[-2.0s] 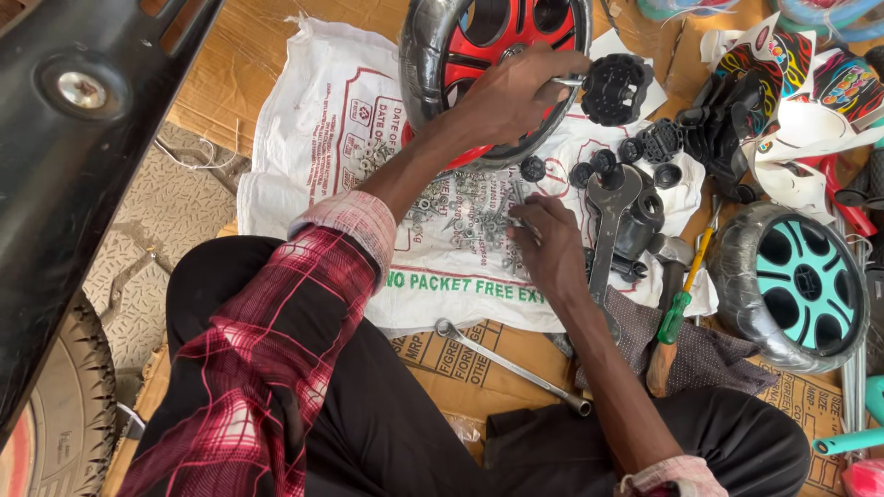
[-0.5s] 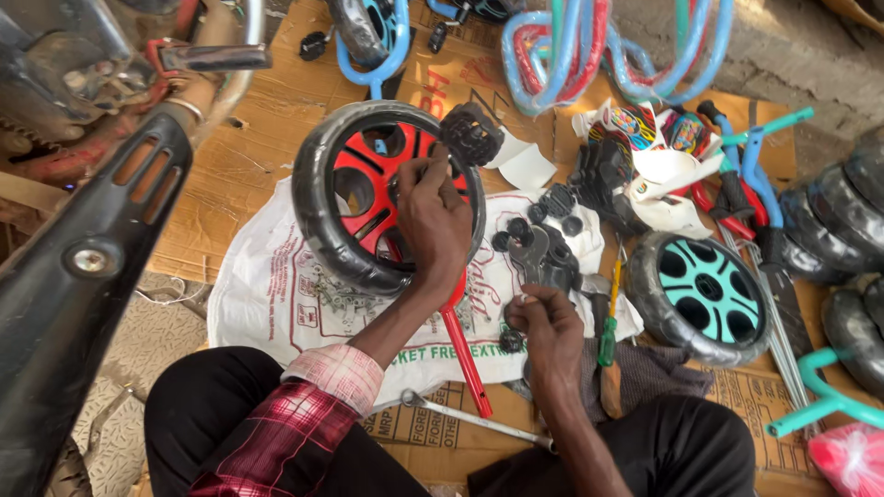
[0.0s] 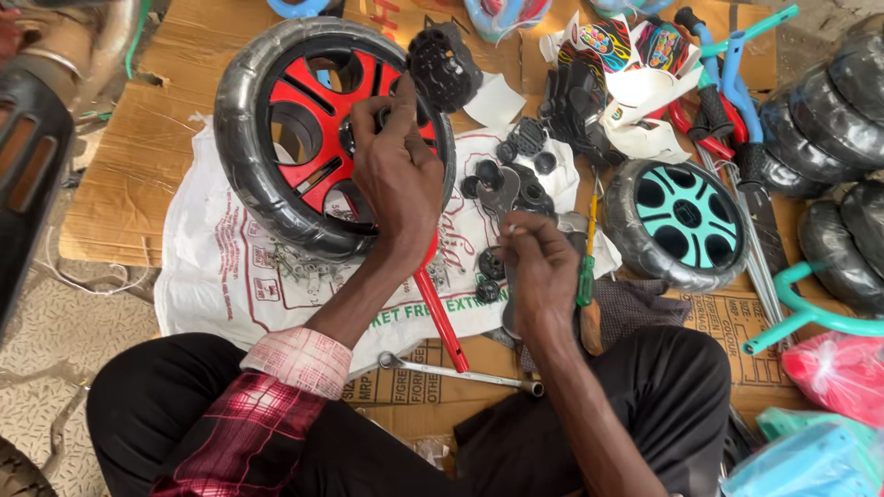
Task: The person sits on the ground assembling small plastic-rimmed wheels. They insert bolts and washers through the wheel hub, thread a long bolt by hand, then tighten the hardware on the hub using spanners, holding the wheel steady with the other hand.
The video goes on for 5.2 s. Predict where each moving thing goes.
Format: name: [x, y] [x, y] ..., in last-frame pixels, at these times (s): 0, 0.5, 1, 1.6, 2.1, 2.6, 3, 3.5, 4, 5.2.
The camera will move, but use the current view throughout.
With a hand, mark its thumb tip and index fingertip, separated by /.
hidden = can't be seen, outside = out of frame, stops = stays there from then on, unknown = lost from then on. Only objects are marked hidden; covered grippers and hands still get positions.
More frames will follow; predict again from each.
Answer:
red-spoked wheel with red fork: [336, 138] [345, 125] [321, 150] [328, 194] [338, 194] [342, 190] [341, 190] [342, 189] [340, 186] [334, 182]
black plastic pedal: [443, 66] [496, 80] [472, 79] [450, 126] stops
left hand: [407, 139]/[406, 73] [444, 168]/[449, 72] [430, 148]/[396, 71] [450, 113]/[413, 99] [462, 121]/[456, 112] [460, 111]/[442, 103] [459, 112]/[452, 101] [460, 113]/[455, 104] [460, 115]/[454, 106] [466, 123]/[455, 111]
right hand: [516, 230]/[508, 221] [535, 128]/[557, 79] [473, 103]/[471, 79] [447, 146]/[440, 136] [509, 153]/[511, 138] [489, 143]/[489, 135] [485, 135]/[490, 131] [468, 131]/[476, 124] [467, 132]/[474, 126] [466, 137]/[472, 131]

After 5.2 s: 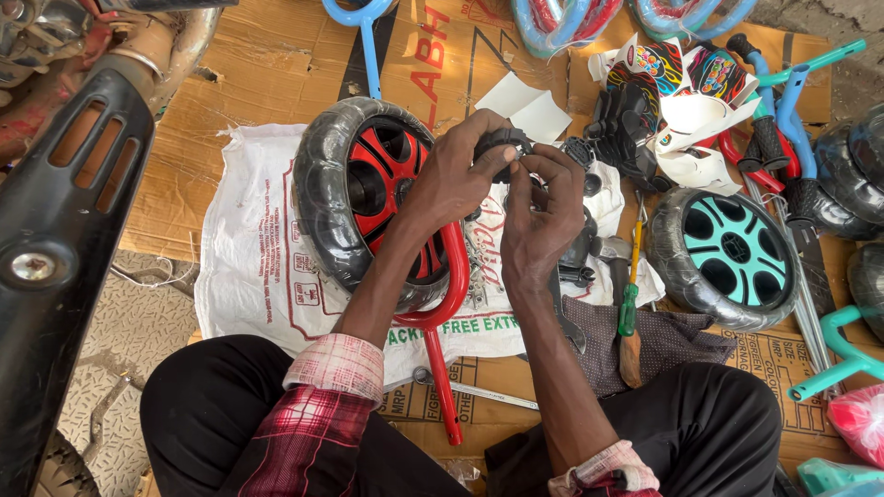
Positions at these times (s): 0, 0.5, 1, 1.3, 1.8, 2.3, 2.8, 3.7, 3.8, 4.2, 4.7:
red-spoked wheel with red fork: [376, 200] [375, 200] [375, 199] [377, 201] [376, 201] [376, 199] [376, 202] [516, 103] [542, 85] [433, 94] [363, 109]
black plastic pedal: [503, 152] [501, 155] [503, 153] [504, 154] [503, 155] [501, 156] [464, 118] [352, 3] outside [334, 62] hidden
left hand: [515, 151]/[504, 136] [516, 154]/[509, 141] [518, 158]/[510, 141] [519, 163]/[507, 142] [521, 163]/[510, 143] [517, 162]/[509, 143] [462, 106]/[481, 109] [446, 32]/[457, 63] outside/[428, 34] [406, 104]/[400, 100] [354, 116]/[298, 105]
right hand: [517, 167]/[524, 162] [525, 168]/[532, 162] [518, 170]/[525, 166] [524, 171]/[524, 164] [528, 166]/[533, 165] [528, 164]/[534, 166] [584, 208]/[585, 213] [470, 306]/[443, 292] [476, 280]/[452, 272] [362, 223]/[366, 231] [373, 296]/[368, 286]

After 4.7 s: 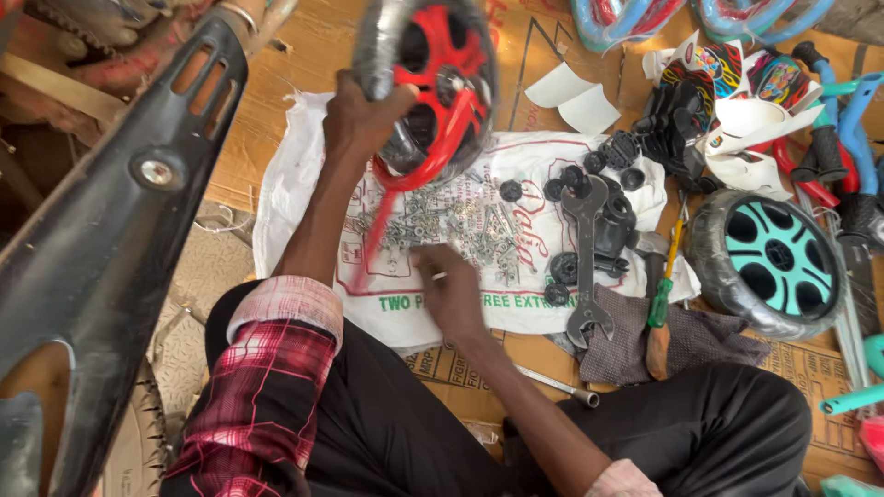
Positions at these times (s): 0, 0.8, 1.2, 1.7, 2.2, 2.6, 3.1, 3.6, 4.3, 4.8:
red-spoked wheel with red fork: [425, 83] [437, 93] [431, 85] [431, 92] [430, 95] [429, 91] [428, 89] [404, 84] [404, 89] [415, 85]
black plastic pedal: [620, 150] [626, 143] [607, 146] [623, 151] [567, 126] [509, 129] [517, 124] [477, 72] [475, 75] [498, 92]
left hand: [417, 88]/[365, 75] [425, 129]/[410, 32] [487, 134]/[496, 113] [498, 150]/[500, 130] [502, 144]/[497, 132] [492, 168]/[499, 85] [510, 145]/[496, 110] [478, 99]/[463, 70] [479, 97]/[463, 68] [493, 114]/[463, 86]
right hand: [416, 263]/[411, 253] [584, 155]/[626, 113] [587, 154]/[606, 152] [636, 162]/[645, 143] [578, 142]/[596, 121] [519, 161]/[534, 121] [474, 250]/[470, 238] [491, 239]/[486, 228] [446, 211]/[444, 204] [435, 216]/[433, 210]

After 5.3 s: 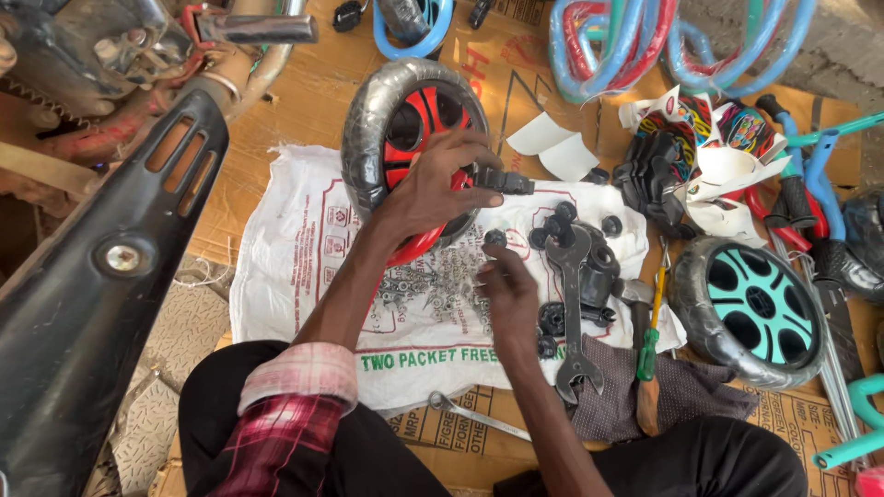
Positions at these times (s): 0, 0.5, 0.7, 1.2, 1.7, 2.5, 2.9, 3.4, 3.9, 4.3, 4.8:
red-spoked wheel with red fork: [416, 149] [417, 149] [416, 148] [418, 145] [418, 146] [420, 147] [419, 152] [428, 158] [420, 159] [471, 118] outside
black plastic pedal: [503, 181] [506, 181] [508, 181] [505, 176] [506, 174] [504, 177] [507, 178] [507, 188] [517, 168] [535, 93] outside
left hand: [497, 206]/[494, 167] [508, 185]/[503, 167] [515, 184]/[506, 165] [516, 187]/[505, 171] [518, 191]/[508, 176] [515, 194]/[497, 182] [524, 190]/[495, 174] [394, 108]/[395, 117] [405, 132]/[348, 119] [406, 75]/[385, 91] [370, 154]/[363, 152]
right hand: [487, 274]/[484, 263] [541, 212]/[542, 200] [539, 210]/[539, 205] [519, 199]/[526, 192] [518, 198]/[524, 193] [522, 199]/[527, 203] [520, 200]/[529, 204] [573, 238]/[557, 237] [377, 337]/[399, 307] [453, 304]/[456, 297] [515, 136]/[520, 136]

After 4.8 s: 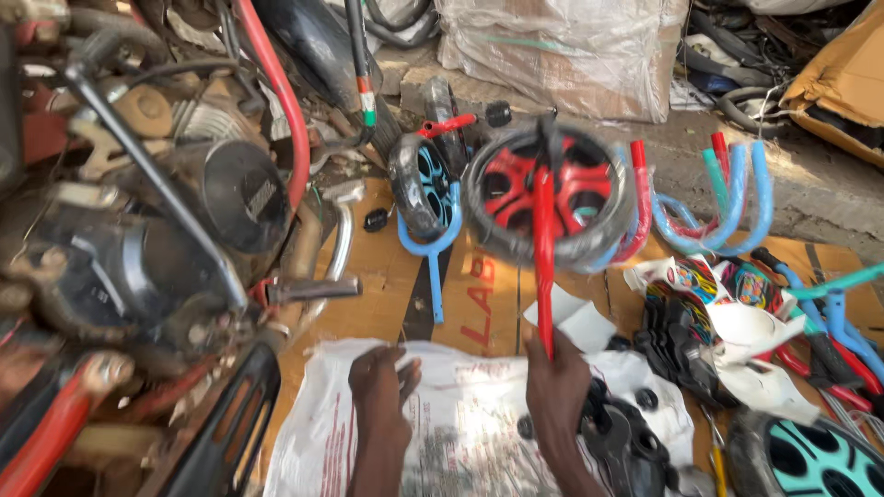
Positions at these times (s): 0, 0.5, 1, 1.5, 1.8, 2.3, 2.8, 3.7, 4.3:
red-spoked wheel with red fork: [548, 193] [506, 83] [513, 78] hidden hidden hidden hidden hidden hidden
black plastic pedal: [548, 138] [515, 72] [491, 24] hidden hidden hidden hidden hidden hidden
teal-spoked wheel: [808, 458] [808, 458] [808, 458] [808, 458] [811, 494] outside [500, 374] [477, 406] [457, 366]
bent metal crank rod: hidden hidden hidden hidden hidden hidden hidden outside [726, 466]
left hand: [396, 352]/[389, 347] [413, 347]/[407, 344] [415, 349]/[410, 346] [388, 362]/[387, 361] [387, 368]/[385, 365] [411, 350]/[406, 355] [467, 406]/[466, 395] [437, 419]/[438, 407] [430, 393]/[396, 384]
right hand: [531, 334]/[536, 330] [429, 183]/[447, 157] [442, 300]/[435, 265] [752, 476]/[762, 462] outside outside [713, 479]/[689, 469] outside outside/[745, 492]

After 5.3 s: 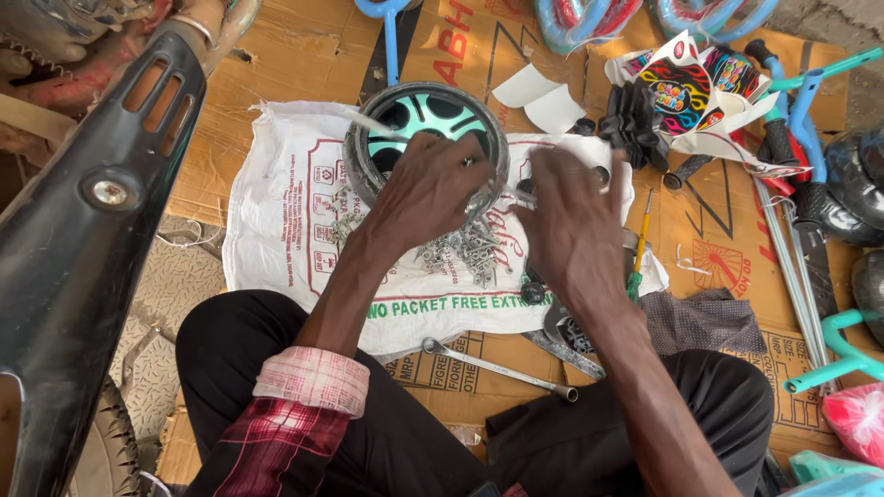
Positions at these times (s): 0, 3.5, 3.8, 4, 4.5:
teal-spoked wheel: [425, 149] [422, 231] stops
bent metal crank rod: [449, 160] hidden [467, 204] [445, 175] [442, 174]
smartphone: [483, 491] [408, 496] [402, 492] [421, 473] hidden
right hand: [518, 202]/[539, 156] [470, 491]/[447, 451] outside/[433, 439] outside/[447, 418] [417, 395]/[431, 313]

